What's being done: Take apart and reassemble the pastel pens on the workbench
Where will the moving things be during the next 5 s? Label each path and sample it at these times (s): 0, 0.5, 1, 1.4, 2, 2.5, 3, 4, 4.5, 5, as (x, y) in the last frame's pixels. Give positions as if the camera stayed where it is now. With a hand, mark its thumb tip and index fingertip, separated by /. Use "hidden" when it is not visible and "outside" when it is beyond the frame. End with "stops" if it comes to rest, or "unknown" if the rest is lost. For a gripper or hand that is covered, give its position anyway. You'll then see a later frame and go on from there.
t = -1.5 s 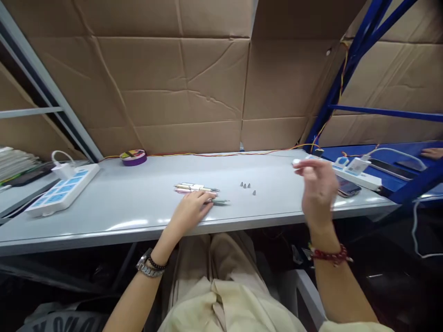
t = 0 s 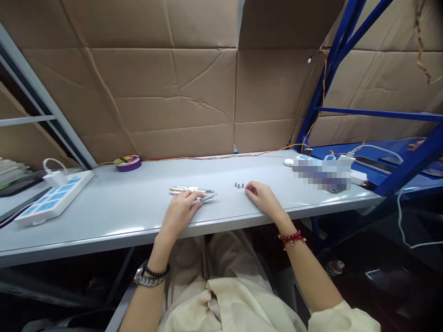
pastel green pen: (199, 198) (201, 200) (202, 202) (203, 202) (203, 202) (204, 201) (204, 200) (206, 205) stops
small gray pen tip: (246, 191) (246, 191) (245, 190) (245, 190) (244, 189) (226, 194) (219, 195) (220, 202) stops
left hand: (201, 201)/(207, 196) (201, 202)/(207, 196) (201, 202)/(206, 200) (201, 202)/(206, 200) (201, 202)/(207, 200) (203, 201)/(210, 198) (201, 201)/(209, 197) (205, 206)/(207, 207) stops
right hand: (248, 191)/(246, 194) (249, 191)/(245, 192) (249, 191)/(243, 190) (248, 191)/(243, 190) (247, 189)/(243, 190) (230, 193)/(227, 191) (222, 195)/(220, 194) (221, 201)/(221, 205) (219, 204)/(218, 202) (219, 204)/(222, 207)

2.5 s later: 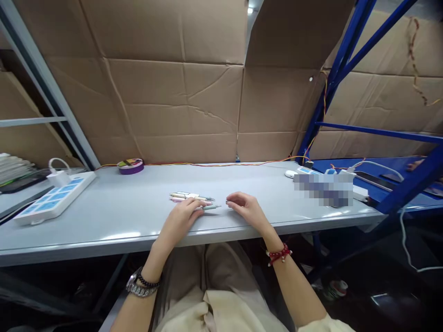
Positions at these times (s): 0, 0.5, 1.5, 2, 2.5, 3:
small gray pen tip: (227, 203) (220, 204) (221, 211) (221, 211) (221, 211) (219, 215)
left hand: (204, 209)/(211, 206) (202, 209)/(210, 206) (205, 214)/(207, 215) stops
right hand: (231, 202)/(228, 200) (224, 204)/(221, 203) (222, 210)/(222, 214) (220, 213)/(219, 211) (220, 213)/(223, 216) (218, 218)/(229, 223)

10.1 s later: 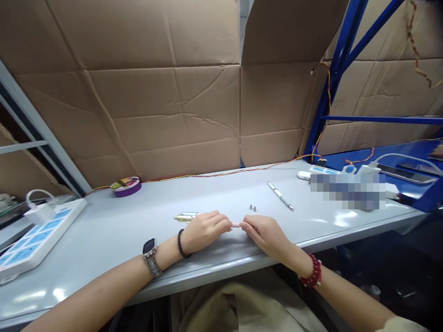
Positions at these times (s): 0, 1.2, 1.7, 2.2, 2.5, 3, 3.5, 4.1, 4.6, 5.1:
pastel pink pen: (228, 225) (229, 225) (232, 222) (264, 193) (266, 192) (262, 195) stops
pastel yellow pen: (183, 219) (183, 219) (183, 219) (183, 219) (211, 222) (219, 221) (222, 220) (223, 225) (224, 225) (225, 229)
small gray pen tip: (242, 225) (241, 225) hidden hidden hidden hidden (268, 208) stops
small gray pen tip: (255, 208) (255, 208) (255, 208) (255, 208) (255, 208) (246, 213) (241, 219) (238, 225) (238, 225) (239, 229)
left hand: (230, 228)/(231, 229) (227, 226)/(233, 227) (226, 226)/(234, 226) (215, 220)/(212, 216) (215, 221)/(212, 219) (227, 221)/(224, 223) (226, 224)/(227, 219) (229, 228)/(229, 226) (229, 228)/(229, 226) (229, 232)/(229, 230)
right hand: (241, 224)/(244, 233) (239, 223)/(245, 234) (240, 226)/(235, 223) (272, 196)/(271, 196) (266, 203)/(263, 200) (251, 215)/(248, 216) (246, 222)/(241, 221) (243, 228)/(238, 226) (243, 229)/(237, 228) (238, 231)/(242, 236)

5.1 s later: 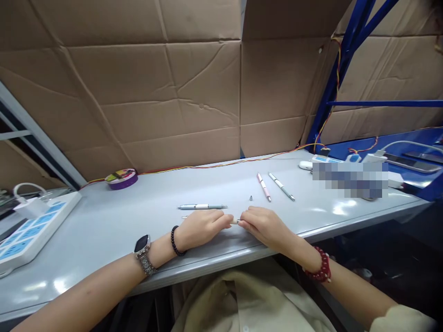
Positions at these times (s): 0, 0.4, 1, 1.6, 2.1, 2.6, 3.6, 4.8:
pastel yellow pen: (225, 221) (226, 221) (225, 222) (227, 220) (229, 218) (260, 185) stops
pastel blue pen: (202, 207) (202, 207) (202, 207) (202, 207) (202, 207) (205, 208) (224, 203) (226, 210)
small gray pen tip: (251, 198) (251, 198) (251, 198) (251, 198) (251, 198) (251, 198) (257, 198) (249, 211)
left hand: (229, 224)/(229, 222) (229, 224)/(229, 222) (230, 226)/(230, 222) (227, 222)/(234, 223) (229, 222)/(232, 221) (206, 208)/(205, 201) (214, 204)/(215, 209) (216, 211)/(218, 214)
right hand: (239, 224)/(242, 227) (238, 225)/(239, 222) (237, 224)/(241, 225) (237, 227)/(242, 223) (241, 223)/(241, 226) (268, 191)/(267, 193) (261, 202)/(260, 199) (253, 211)/(249, 210)

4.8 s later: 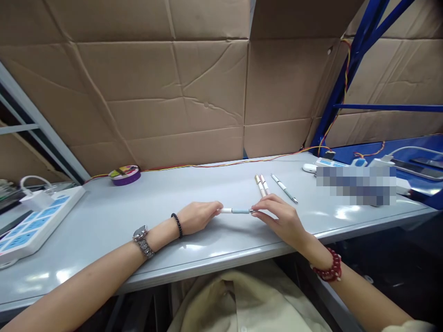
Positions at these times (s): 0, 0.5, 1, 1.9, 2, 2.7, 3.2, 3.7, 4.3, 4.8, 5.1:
pastel green pen: (284, 188) (284, 188) (284, 188) (284, 188) (284, 188) (284, 188) (284, 188) (284, 188) (284, 188) (245, 197) (223, 203)
pastel pink pen: (266, 186) (266, 186) (266, 186) (266, 186) (266, 186) (266, 186) (266, 186) (266, 186) (266, 186) (235, 199) (216, 207)
pastel yellow pen: (261, 186) (261, 186) (261, 186) (261, 186) (261, 186) (261, 186) (261, 186) (261, 186) (261, 186) (237, 201) (222, 210)
pastel blue pen: (228, 210) (228, 212) (228, 211) (230, 214) (230, 214) (230, 210) (230, 214) (233, 212) (255, 198) (220, 213) (228, 214)
left hand: (218, 211)/(220, 214) (217, 212)/(220, 215) (216, 211)/(219, 215) (228, 217)/(223, 219) (228, 217)/(224, 218) (225, 212)/(223, 215) (227, 215)/(226, 218) (226, 214)/(230, 211) (224, 218)/(231, 214) (226, 219)/(229, 199) (223, 216)/(223, 188)
right hand: (255, 212)/(251, 211) (258, 214)/(249, 213) (253, 213)/(249, 217) (253, 214)/(258, 225) (253, 212)/(253, 220) (252, 212)/(248, 208) (251, 213)/(252, 220) (253, 214)/(266, 229) (266, 187)/(274, 177) (226, 213)/(216, 202) (234, 204)/(227, 187)

